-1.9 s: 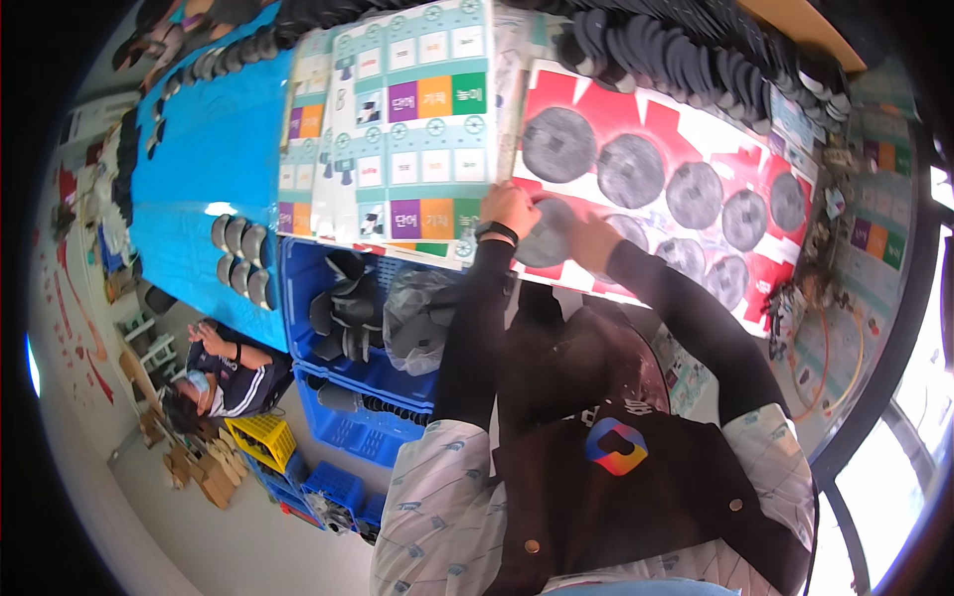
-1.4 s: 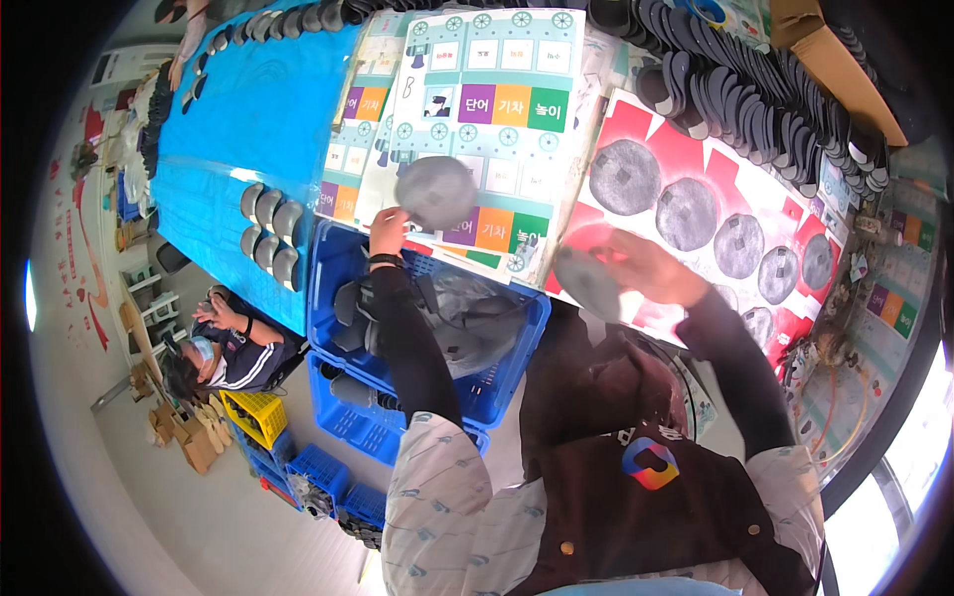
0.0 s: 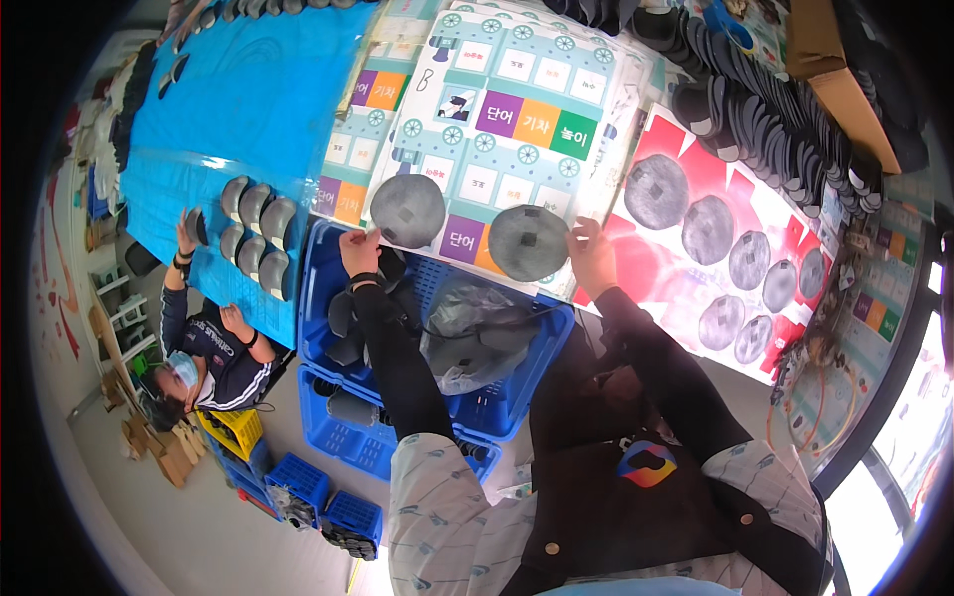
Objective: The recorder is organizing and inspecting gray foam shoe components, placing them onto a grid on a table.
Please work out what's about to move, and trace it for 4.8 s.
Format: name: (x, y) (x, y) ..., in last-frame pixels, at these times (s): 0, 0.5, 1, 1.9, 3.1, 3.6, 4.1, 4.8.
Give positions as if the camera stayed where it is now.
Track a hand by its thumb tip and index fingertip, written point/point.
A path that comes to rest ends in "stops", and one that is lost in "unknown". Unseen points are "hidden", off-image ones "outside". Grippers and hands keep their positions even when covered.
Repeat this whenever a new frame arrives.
round gray foam pad: (721, 322) (721, 322) (721, 322) (721, 322) (721, 322) (717, 319) (730, 331) (463, 132)
round gray foam pad: (753, 338) (753, 338) (753, 338) (753, 338) (759, 340) (749, 340) (753, 347) (655, 209)
left hand: (376, 227)/(366, 233) (372, 225)/(369, 220) (364, 228)/(364, 217) (382, 281)/(378, 262) (699, 315)/(702, 287) (695, 309)/(692, 293) (717, 325)/(711, 323) (419, 139)/(408, 133)
right hand: (570, 236)/(580, 222) (572, 236)/(576, 229) (502, 227)/(486, 207) (450, 189)/(444, 159) (759, 350)/(765, 337) (753, 328)/(755, 317) (757, 334)/(757, 333) (685, 213)/(682, 208)

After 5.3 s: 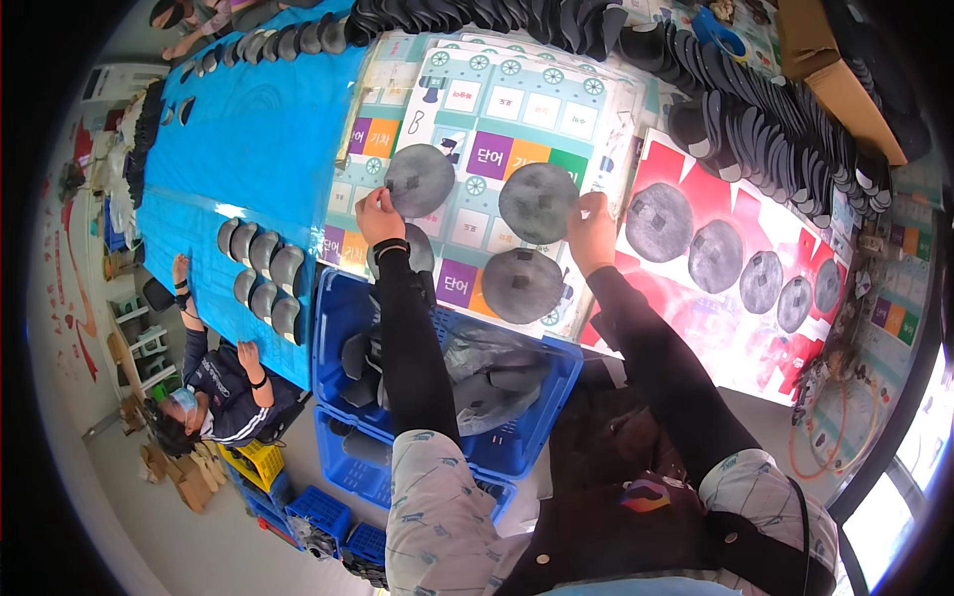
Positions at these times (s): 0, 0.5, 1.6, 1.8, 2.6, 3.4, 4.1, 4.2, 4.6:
round gray foam pad: (419, 180) (447, 169) stops
round gray foam pad: (659, 222) (659, 222) (659, 220) (663, 223) (501, 105) (451, 113) (452, 112) (450, 109) (443, 108)
round gray foam pad: (714, 256) (714, 256) (715, 259) (717, 260) (722, 261) (719, 267) (583, 103) (584, 126) (567, 128)
left hand: (386, 186)/(384, 183) (378, 221)/(369, 214) (635, 195)/(632, 191) (640, 197)/(636, 193) (457, 103)/(449, 101) (417, 107)/(417, 105) (414, 102)/(413, 98) (411, 100)/(410, 95) (405, 94)/(409, 90)
right hand: (580, 211)/(586, 202) (585, 248)/(596, 229) (708, 237)/(703, 233) (709, 237)/(706, 232) (732, 235)/(730, 225) (732, 269)/(732, 262) (624, 112)/(625, 110) (618, 127)/(623, 124) (605, 138)/(610, 126)

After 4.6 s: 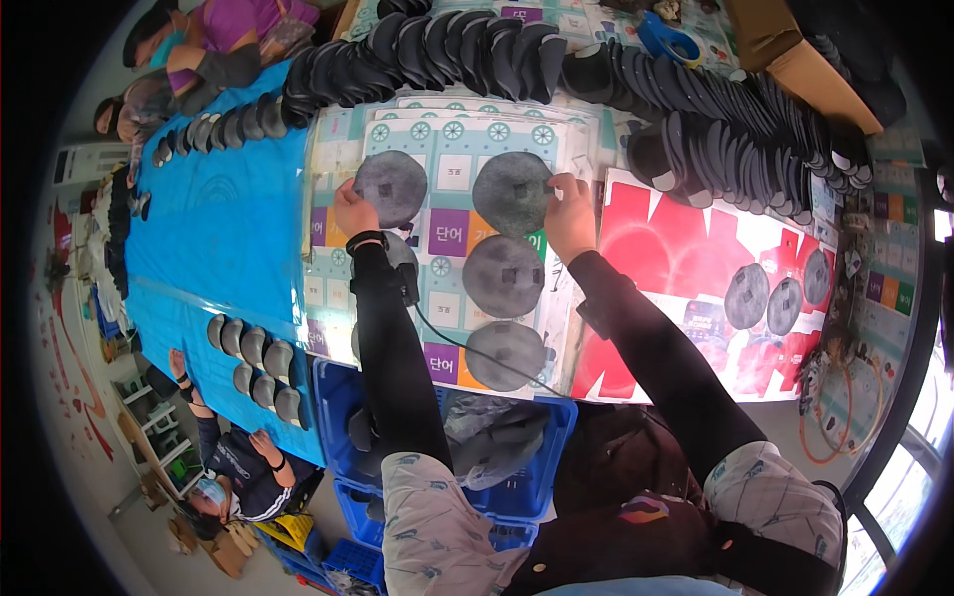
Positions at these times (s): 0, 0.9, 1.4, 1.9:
round gray foam pad: (745, 297) (745, 297) (755, 296) (724, 299)
round gray foam pad: (784, 305) (784, 305) (779, 305) (760, 312)
left hand: (349, 186)/(353, 180) (709, 295)/(702, 272) (732, 286)/(729, 261) (705, 271)/(699, 266)
right hand: (555, 197)/(557, 182) (791, 318)/(788, 310) (786, 290)/(785, 274) (771, 282)/(771, 278)

